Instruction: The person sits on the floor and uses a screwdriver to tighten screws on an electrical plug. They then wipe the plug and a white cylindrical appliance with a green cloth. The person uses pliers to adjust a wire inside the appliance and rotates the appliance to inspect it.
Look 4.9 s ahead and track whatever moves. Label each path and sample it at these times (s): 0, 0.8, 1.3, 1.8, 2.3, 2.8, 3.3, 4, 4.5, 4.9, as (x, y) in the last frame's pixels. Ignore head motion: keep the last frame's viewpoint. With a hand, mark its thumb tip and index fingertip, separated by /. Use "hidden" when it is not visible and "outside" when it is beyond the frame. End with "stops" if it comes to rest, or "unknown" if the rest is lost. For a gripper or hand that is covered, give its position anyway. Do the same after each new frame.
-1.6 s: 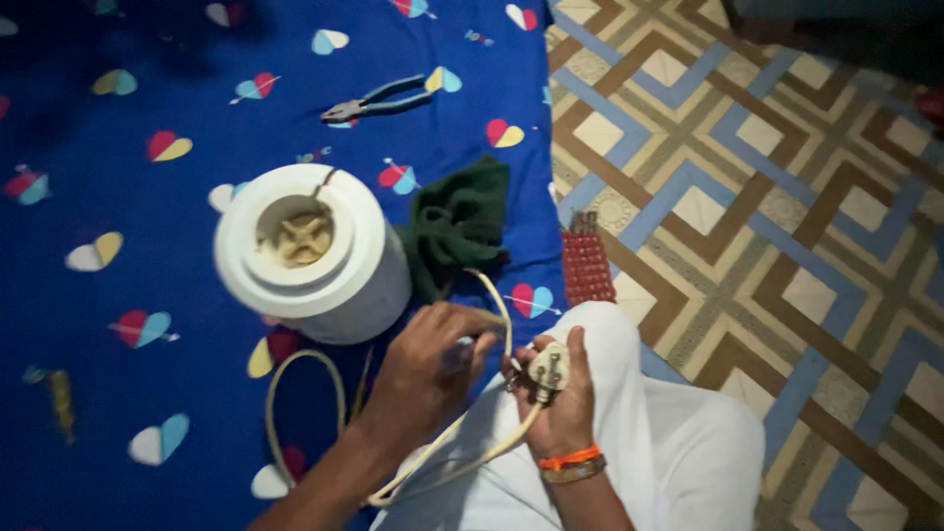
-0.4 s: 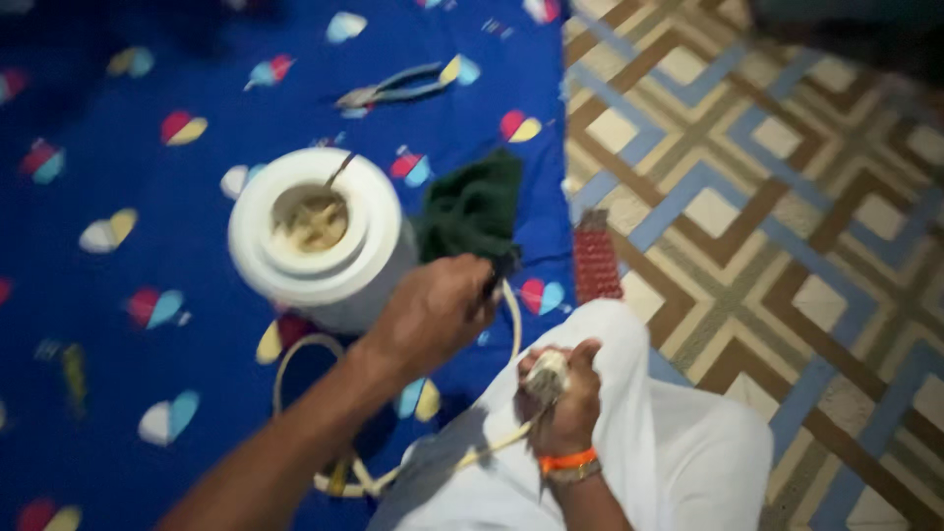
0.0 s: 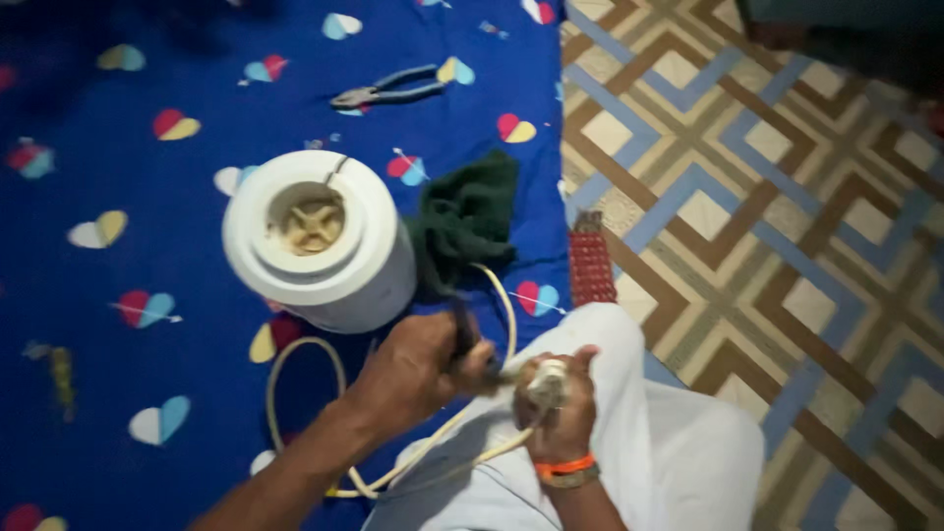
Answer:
white three-pin plug with cord: (547, 385) (563, 379) (550, 384) (543, 395) (547, 391) (537, 378) (534, 369) stops
large yellow-handled screwdriver: (366, 372) (377, 400) (408, 426) (408, 374) (411, 350) (402, 391) (407, 422) (416, 448) (415, 423) (415, 375)
black-handled paintbrush: (472, 348) (237, 367) stops
left hand: (488, 354)/(468, 362) (385, 414)/(373, 404) (454, 409)/(480, 364) (491, 391)/(522, 368) (496, 383)/(521, 366) (492, 393)/(513, 367) (499, 408)/(517, 371) (505, 403)/(518, 365) (502, 407)/(518, 371) (503, 378)/(518, 362)
right hand: (604, 354)/(546, 366) (614, 346)/(548, 355) (587, 350)/(537, 358) (576, 361)/(527, 365) (574, 358)/(529, 362) (548, 376)/(528, 354) (524, 379)/(531, 338) (521, 379)/(542, 329) stops

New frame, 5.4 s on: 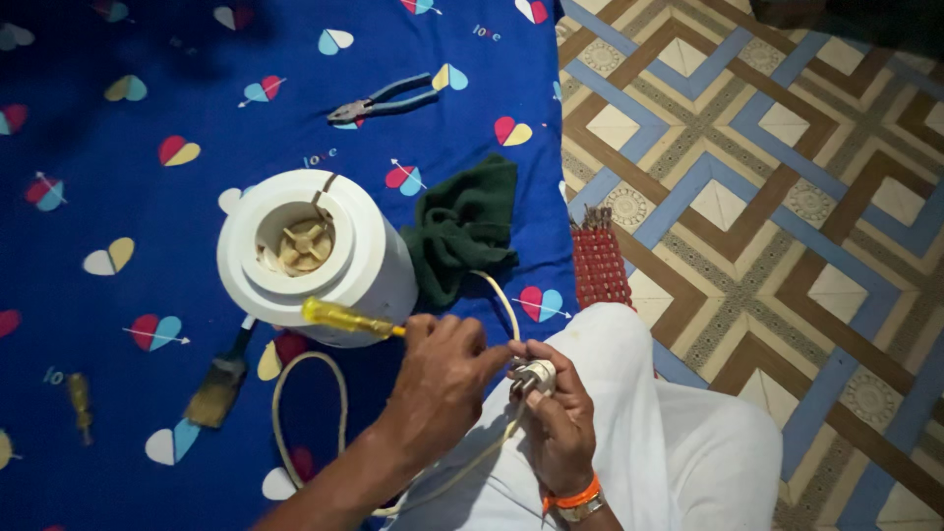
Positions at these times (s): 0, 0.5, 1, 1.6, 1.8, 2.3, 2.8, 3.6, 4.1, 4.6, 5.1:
large yellow-handled screwdriver: (400, 330) (405, 353) (412, 376) (402, 343) (401, 349) (406, 347) (402, 351) (409, 365) (406, 360) (405, 362) (408, 369)
left hand: (483, 371)/(518, 347) (504, 392)/(521, 361) (507, 391)/(526, 366) (492, 385)/(513, 373) (493, 384)/(516, 370) (491, 386)/(511, 372) (490, 385)/(510, 368) (503, 400)/(514, 391) (501, 397)/(516, 382) (497, 378)/(523, 358) (494, 384)/(517, 365)
right hand: (535, 393)/(533, 343) (557, 394)/(539, 351) (564, 391)/(533, 350) (527, 397)/(519, 352) (523, 399)/(517, 356) (523, 393)/(522, 350) (522, 391)/(523, 349) (524, 383)/(529, 337) (524, 384)/(531, 337) (525, 380)/(534, 339) (528, 384)/(539, 338)

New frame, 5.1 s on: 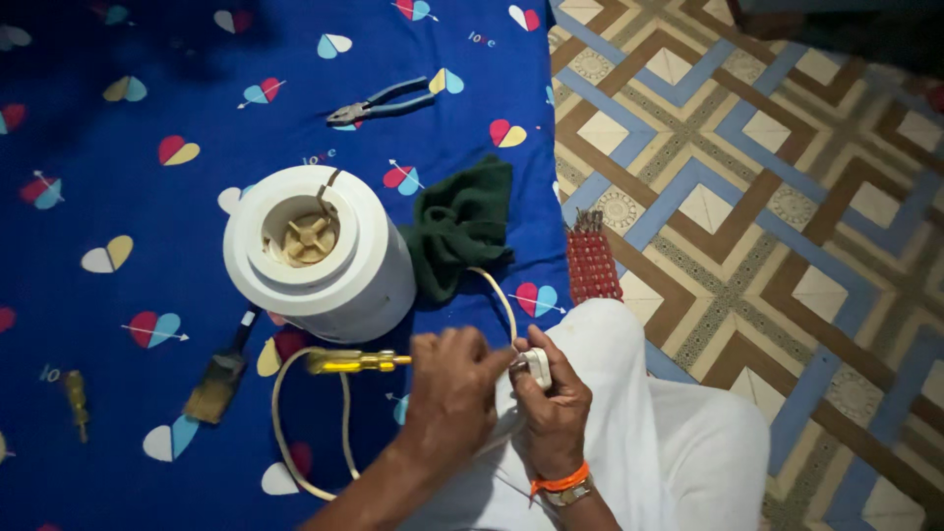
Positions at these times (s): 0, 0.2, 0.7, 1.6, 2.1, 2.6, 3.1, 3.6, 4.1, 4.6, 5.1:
white three-pin plug with cord: (534, 369) (536, 372) (554, 375) (557, 359) (561, 355) (563, 354) stops
large yellow-handled screwdriver: (404, 360) (410, 362) (412, 394) (421, 420) (454, 432) (444, 419) (453, 407) (454, 401) (452, 361) (455, 374) (461, 362)
left hand: (489, 374)/(511, 356) (493, 369)/(514, 353) (490, 380)/(511, 365) (505, 394)/(510, 383) (539, 405)/(548, 382) (529, 392)/(535, 374) (537, 390)/(543, 360) (543, 385)/(548, 363) (541, 370)/(539, 359) (549, 380)/(552, 366) (555, 378)/(550, 373)
right hand: (521, 377)/(532, 332) (519, 378)/(531, 332) (571, 378)/(551, 331) (582, 350)/(554, 325) (586, 348)/(559, 323) (592, 344)/(568, 317) stops

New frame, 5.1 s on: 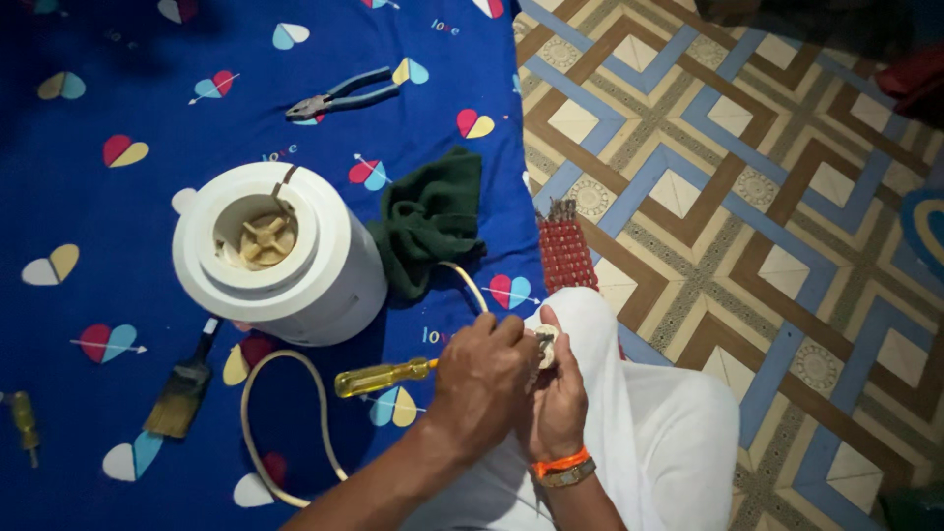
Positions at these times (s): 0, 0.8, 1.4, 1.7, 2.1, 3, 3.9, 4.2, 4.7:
large yellow-handled screwdriver: (434, 363) (433, 381) (437, 399) (436, 398) (433, 390) (427, 358) (421, 377) (424, 362) (425, 392)
left hand: (529, 373)/(524, 368) (530, 367)/(529, 353) (528, 354)/(530, 339) (530, 353)/(532, 336) (539, 363)/(528, 359) (529, 352)/(520, 358) (525, 374)/(522, 363) (523, 371)/(523, 361) (518, 380)/(524, 370)

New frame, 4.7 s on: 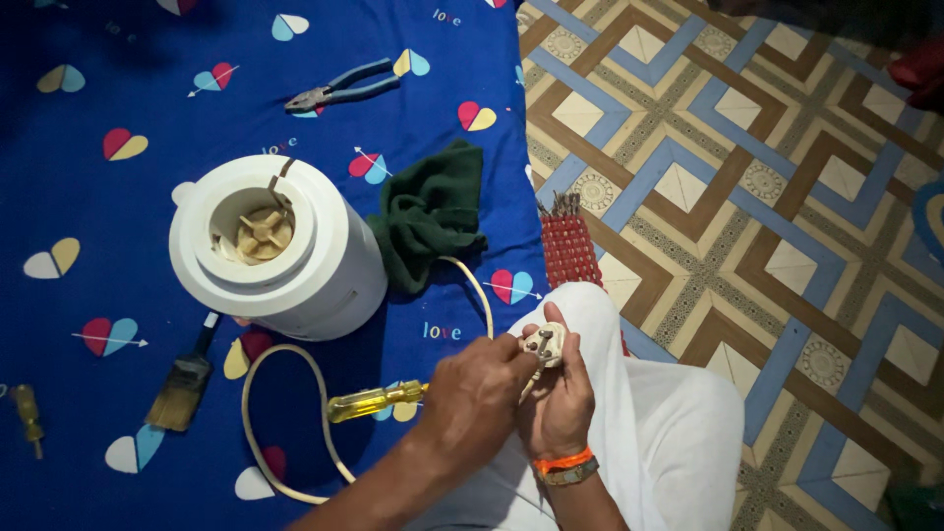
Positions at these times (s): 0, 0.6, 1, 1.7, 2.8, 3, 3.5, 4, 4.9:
large yellow-handled screwdriver: (425, 388) (427, 391) (422, 394) (429, 417) (416, 399) (414, 401) (405, 386) (405, 383) (416, 373)
left hand: (519, 376)/(525, 366) (526, 386)/(532, 372) (514, 385)/(517, 378) (517, 393)/(518, 379) (513, 376)/(506, 367) (511, 378)/(511, 367) (498, 376)/(506, 363) (501, 376)/(512, 358) (508, 377)/(514, 358)

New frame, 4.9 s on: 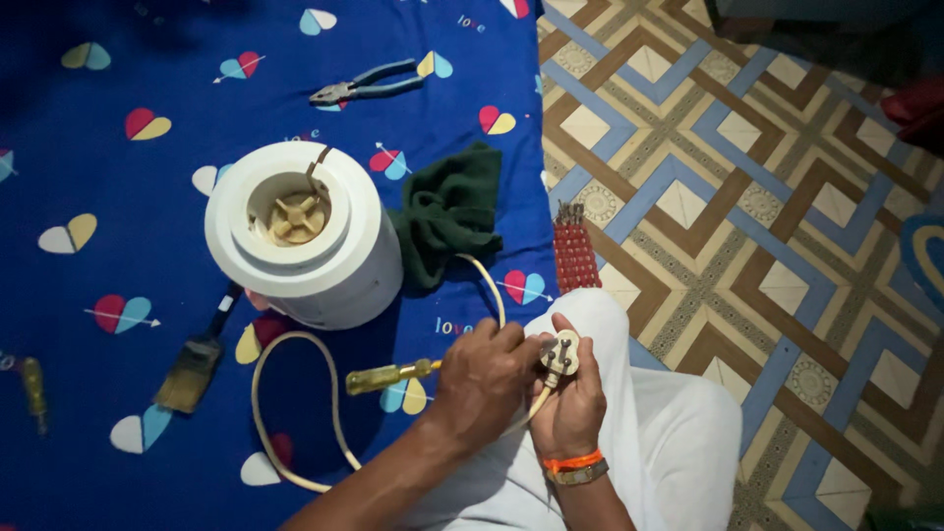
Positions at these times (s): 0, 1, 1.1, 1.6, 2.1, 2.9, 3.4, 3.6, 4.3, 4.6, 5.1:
large yellow-handled screwdriver: (437, 364) (434, 356) (424, 373) (436, 352) (434, 328) (435, 344) (428, 352) (428, 360) (426, 402) (433, 402) (443, 442)
left hand: (526, 373)/(533, 355) (522, 374)/(526, 358) (523, 369)/(532, 351) (523, 379)/(533, 356) (520, 361)/(530, 345) (522, 369)/(528, 351) (520, 366)/(535, 343) (523, 378)/(533, 346) (525, 389)/(522, 381) (525, 393)/(529, 376) (533, 406)/(536, 392)

